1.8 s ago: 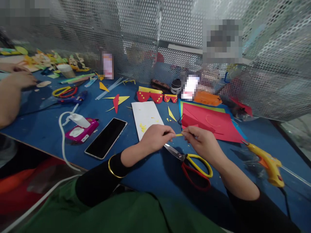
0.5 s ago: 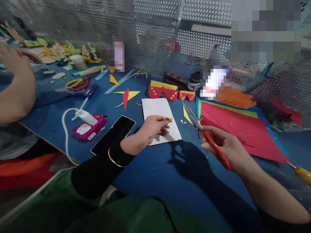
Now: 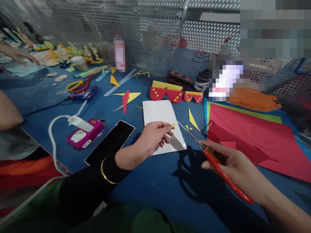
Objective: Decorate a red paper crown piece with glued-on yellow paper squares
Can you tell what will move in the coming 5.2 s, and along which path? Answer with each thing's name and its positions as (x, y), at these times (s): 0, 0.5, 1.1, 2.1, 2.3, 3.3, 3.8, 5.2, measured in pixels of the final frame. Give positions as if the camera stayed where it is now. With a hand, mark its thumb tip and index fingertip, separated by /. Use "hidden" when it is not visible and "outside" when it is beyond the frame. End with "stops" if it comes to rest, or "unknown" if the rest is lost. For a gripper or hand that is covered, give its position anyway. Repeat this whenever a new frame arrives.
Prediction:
scissors with red and yellow handles: (209, 153) (203, 156) (202, 156) (204, 154) (203, 154) stops
narrow yellow paper strip: (173, 126) (171, 128) (171, 128) (162, 140) stops
right hand: (198, 162)/(195, 145) (192, 163)/(188, 148) (194, 162)/(187, 150) (194, 161)/(191, 145) (194, 162)/(190, 146) (195, 162)/(190, 155) (193, 162)/(189, 154) (196, 160)/(187, 148)

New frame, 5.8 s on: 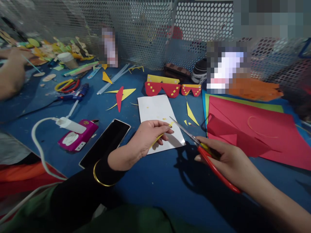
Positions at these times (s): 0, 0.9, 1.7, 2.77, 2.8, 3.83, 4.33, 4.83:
left hand: (170, 126)/(171, 129) (168, 126)/(170, 123) (170, 127)/(171, 131) (168, 126)/(170, 127) stops

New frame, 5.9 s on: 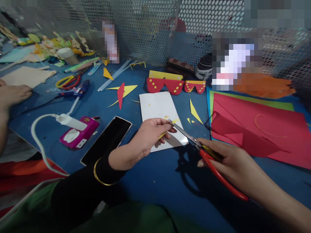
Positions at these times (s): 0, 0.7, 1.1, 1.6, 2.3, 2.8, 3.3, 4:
right hand: (199, 156)/(191, 150) (195, 161)/(189, 146) (198, 158)/(189, 146) (197, 154)/(192, 145) (199, 157)/(191, 140) (199, 156)/(189, 142) (199, 157)/(191, 141) (194, 159)/(189, 144)

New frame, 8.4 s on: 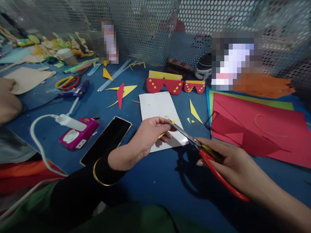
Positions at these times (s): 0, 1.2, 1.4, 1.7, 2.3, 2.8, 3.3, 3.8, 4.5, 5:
narrow yellow paper strip: (162, 135) (162, 135) (162, 134) (162, 133) (162, 133) (162, 134) (171, 124) stops

